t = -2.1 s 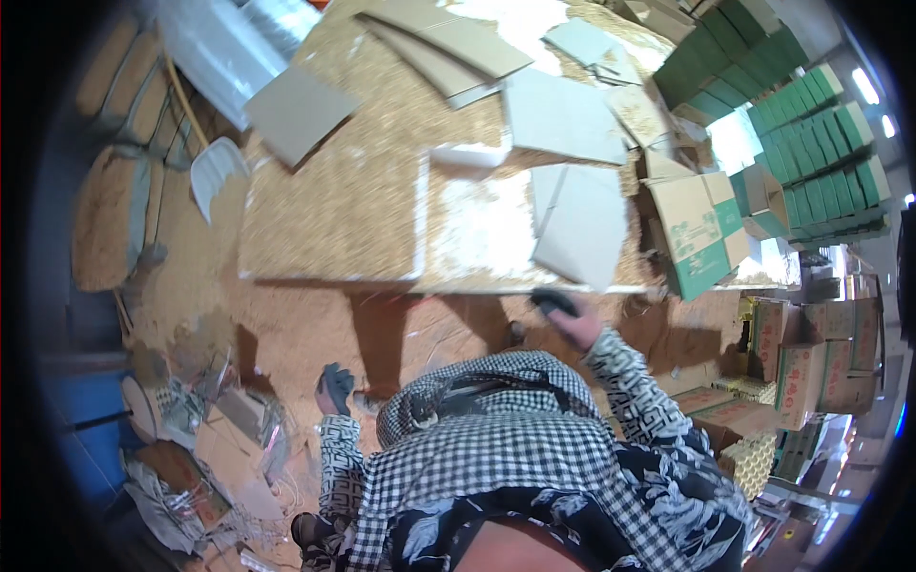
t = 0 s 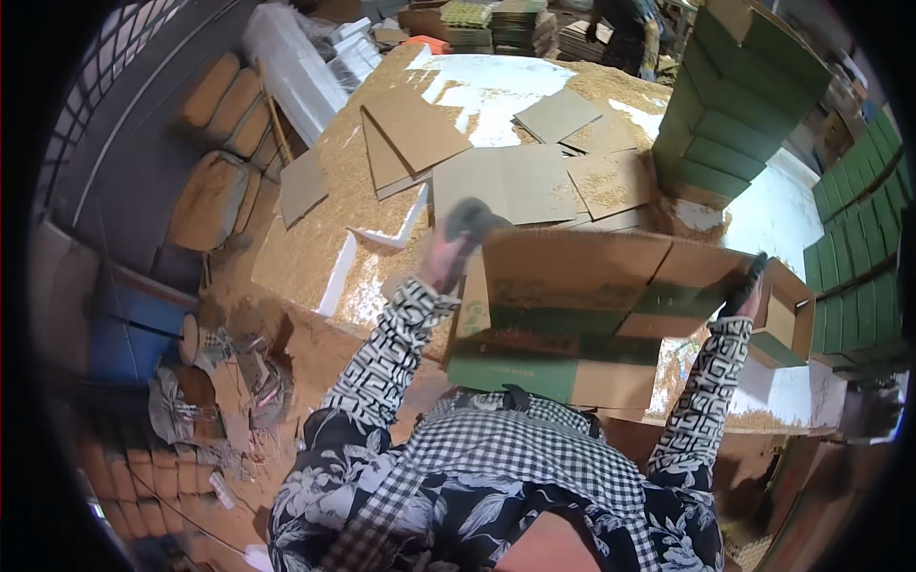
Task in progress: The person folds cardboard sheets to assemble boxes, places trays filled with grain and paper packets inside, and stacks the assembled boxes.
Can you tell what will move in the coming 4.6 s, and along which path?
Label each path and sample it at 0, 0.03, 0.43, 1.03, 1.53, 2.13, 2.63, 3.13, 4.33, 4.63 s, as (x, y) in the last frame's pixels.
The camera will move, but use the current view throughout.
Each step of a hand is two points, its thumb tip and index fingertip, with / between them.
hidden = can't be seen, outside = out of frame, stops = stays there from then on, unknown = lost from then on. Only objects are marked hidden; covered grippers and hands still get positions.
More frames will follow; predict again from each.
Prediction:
green and brown cardboard box: (601, 279) (598, 291) (590, 308) (617, 358) (629, 325) (628, 321) (594, 307) (590, 300) (565, 303) (565, 303)
white foam tray of grain: (301, 265) (301, 265) (301, 265) (301, 265) (301, 265) (301, 265) (301, 265) (315, 281) (623, 287) (583, 296)
left hand: (478, 228)/(492, 216) (493, 230)/(508, 215) (511, 256)/(518, 210) (521, 415)/(566, 341) (589, 372)/(590, 329) (533, 383)/(554, 295) (507, 266)/(492, 246) (309, 304)/(312, 306) (523, 247)/(522, 229) (513, 243)/(519, 230)
right hand: (744, 272)/(736, 265) (747, 263)/(741, 258) (732, 307)/(751, 285) (655, 408)/(666, 391) (686, 276)/(716, 250) (723, 318)/(705, 299) (656, 285)/(667, 237) (640, 288)/(661, 237) (710, 327)/(717, 289) (676, 314)/(691, 293)

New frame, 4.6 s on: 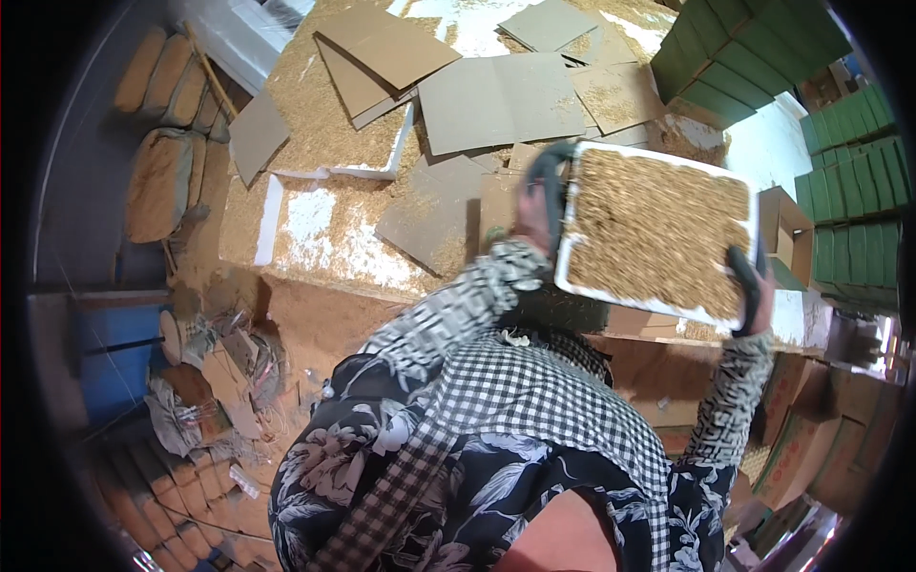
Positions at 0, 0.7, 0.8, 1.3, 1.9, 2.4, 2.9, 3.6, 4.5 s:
green and brown cardboard box: (551, 303) (551, 303) (551, 303) (551, 303) (551, 303) (551, 303) (551, 303) (626, 244) (855, 296)
white foam tray of grain: (658, 232) (615, 225) (615, 225) (615, 225) (615, 225) (615, 225) (615, 225) hidden hidden
cardboard sheet: (429, 214) (417, 186) (415, 179) (414, 147) (480, 118) (545, 109) (656, 162) (632, 245) (858, 299)
cardboard sheet: hidden hidden hidden hidden (436, 69) (510, 81) (417, 54) (452, 117) (452, 117)
bunch of paper packets: hidden (723, 276) (708, 279) (701, 269) (640, 208) (680, 255) (680, 255) hidden hidden
left hand: (564, 166)/(564, 151) (385, 185)/(372, 182) (383, 175)/(374, 174) (399, 195)/(373, 175) (422, 167)/(387, 150) (477, 174)/(455, 152) (369, 94)/(369, 95) (535, 216)/(535, 191) (755, 262)/(756, 228)
right hand: (739, 253)/(742, 230) (735, 279)/(745, 271) (713, 287)/(730, 278) (713, 277)/(715, 262) (665, 215)/(687, 204) (706, 166)/(761, 110) (738, 220)/(735, 212) (715, 277)/(707, 256) (846, 340)/(843, 324)

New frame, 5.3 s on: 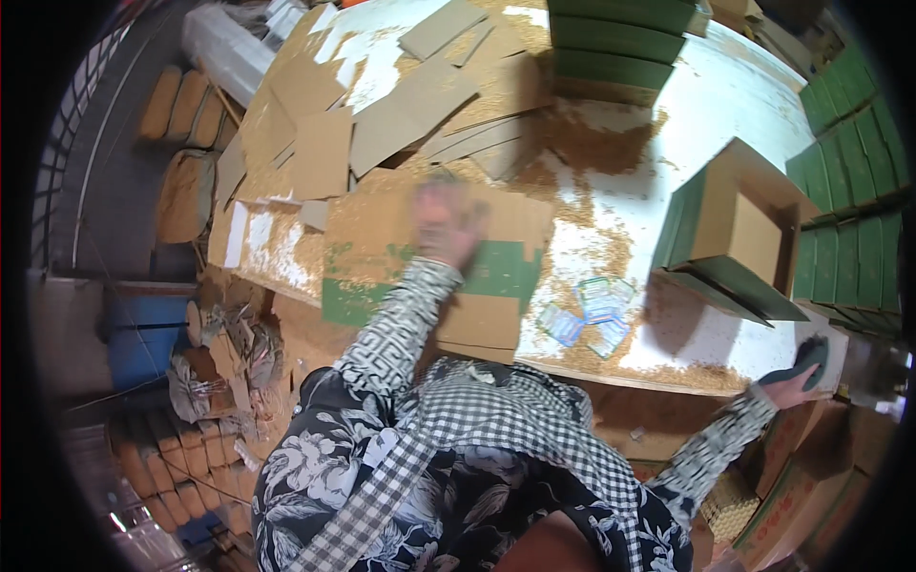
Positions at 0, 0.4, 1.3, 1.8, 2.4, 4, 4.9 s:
green and brown cardboard box: (429, 265) (368, 267) (272, 301) (296, 280) (348, 222) (377, 246) (377, 246)
white foam tray of grain: (275, 183) (275, 183) (275, 183) (275, 183) (296, 186) (436, 239) (417, 225)
cardboard sheet: (313, 214) (313, 214) (313, 214) (313, 214) (313, 214) (313, 214) (261, 189)
left hand: (480, 212)/(458, 186) (336, 195)/(324, 193) (369, 356)/(395, 302) (286, 278)/(311, 241) (306, 202)/(295, 216) (324, 201)/(318, 199) (243, 214)/(243, 210)
right hand: (815, 349)/(815, 331) (535, 243)/(565, 227) (474, 216)/(468, 150) (503, 251)/(496, 220) (479, 216)/(493, 150) (455, 244)/(490, 216) (609, 316)/(626, 299)

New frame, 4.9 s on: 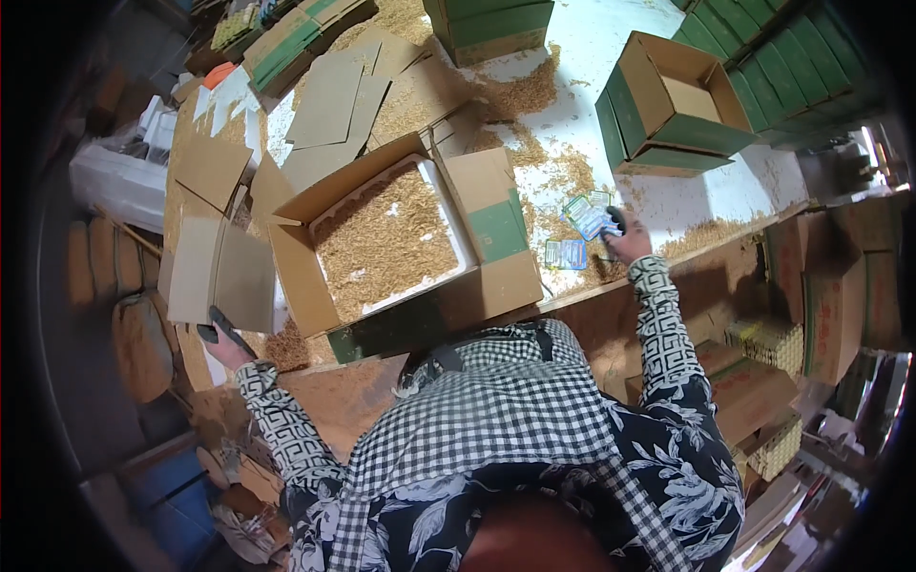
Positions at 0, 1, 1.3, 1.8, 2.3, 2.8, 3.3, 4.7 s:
green and brown cardboard box: (375, 250) (375, 250) (375, 250) (410, 251) (603, 127) (741, 88) (715, 91) (715, 91)
green and brown cardboard box: (494, 229) (494, 229) (494, 229) (494, 229) (494, 229) (494, 229) (494, 229) (349, 301)
cardboard sheet: (222, 275) (329, 255) (353, 248) (394, 247) (589, 135) (729, 102) hidden hidden
bunch of paper packets: (593, 217) (445, 167) hidden hidden hidden hidden hidden hidden
left hand: (214, 310)/(211, 308) (402, 287)/(391, 266) (417, 295)/(414, 275) (365, 279)/(338, 253) (449, 173)/(456, 143) (646, 181)/(632, 137) (532, 218)/(516, 180) (249, 258)/(247, 250)
right hand: (605, 233)/(611, 212) (428, 192)/(419, 150) (419, 251)/(422, 242) (475, 221)/(479, 176) (690, 184)/(680, 159) (778, 138)/(766, 130) (777, 160)/(768, 161) (533, 212)/(536, 210)

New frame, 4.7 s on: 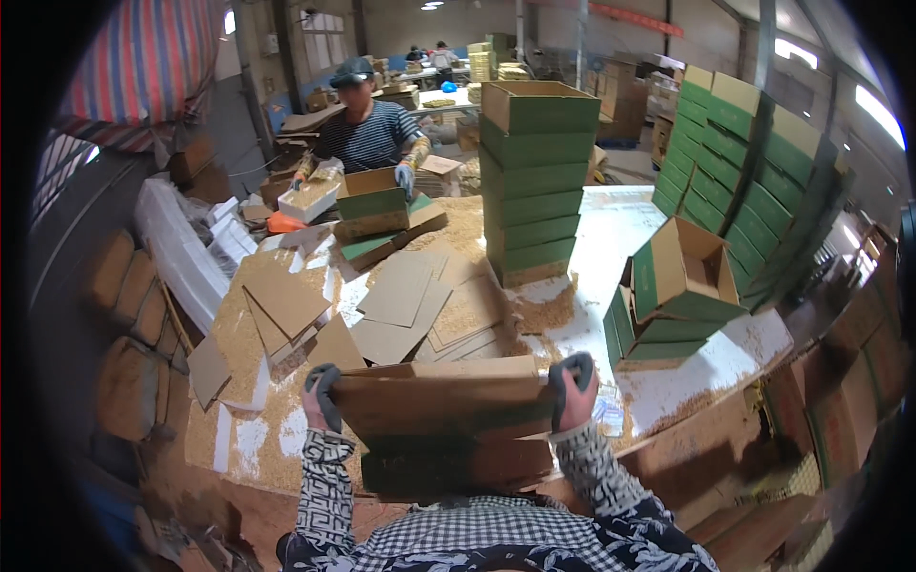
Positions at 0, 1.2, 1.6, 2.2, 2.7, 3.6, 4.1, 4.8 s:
green and brown cardboard box: (444, 400) (471, 393) (479, 410) (471, 412) (430, 409) stops
white foam tray of grain: (243, 372) (243, 372) (243, 372) (256, 385) (396, 328) (489, 409) (454, 415) (454, 415)
cardboard sheet: (334, 346) (334, 346) (334, 346) (334, 346) (338, 353) (346, 364) (287, 374) (310, 365)
bunch of paper packets: (587, 415) (587, 415) (587, 415) (587, 415) (587, 415) (587, 415) (587, 415) (474, 397)
left hand: (329, 372)/(327, 367) (421, 409)/(393, 385) (284, 433)/(264, 436) (253, 407)/(266, 415) (352, 416)/(339, 356) (345, 381)/(311, 396) (282, 400)/(264, 395) (322, 415)/(306, 403)
right hand: (557, 370)/(559, 370) (542, 350)/(531, 350) (514, 376)/(521, 331) (505, 374)/(518, 335) (528, 313)/(502, 321) (545, 391)/(553, 377) (579, 387)/(584, 366) (482, 399)/(478, 386)

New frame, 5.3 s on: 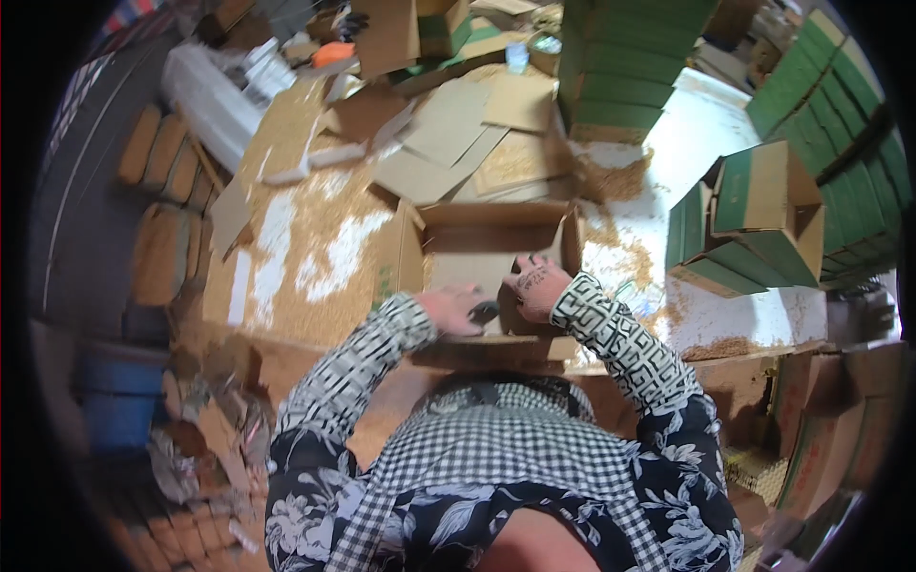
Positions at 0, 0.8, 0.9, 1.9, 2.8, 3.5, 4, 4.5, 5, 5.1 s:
green and brown cardboard box: (487, 275) (543, 261) (646, 225) (827, 201) (795, 198) stops
green and brown cardboard box: (389, 265) (389, 265) (389, 265) (389, 265) (488, 292) (501, 242) (532, 252) (483, 326) (455, 272) (422, 284)
cardboard sheet: (479, 269) (526, 289) (589, 225) hidden hidden hidden hidden hidden hidden hidden
left hand: (478, 332)/(486, 301) (456, 255)/(462, 241) (528, 195)/(532, 176) (731, 211)/(709, 192) (552, 232)/(532, 226) (352, 201)/(366, 189) (437, 269)/(435, 225) (408, 302)/(403, 282) (451, 258)/(428, 228) (421, 241)/(421, 225)
right hand: (523, 304)/(514, 280) (620, 261)/(630, 239) (724, 258)/(731, 230) (848, 233)/(838, 223) (849, 279)/(847, 270) (653, 208)/(655, 196) (587, 221)/(626, 173) (581, 399)/(557, 366) (612, 216)/(608, 207) (591, 218)/(597, 189)

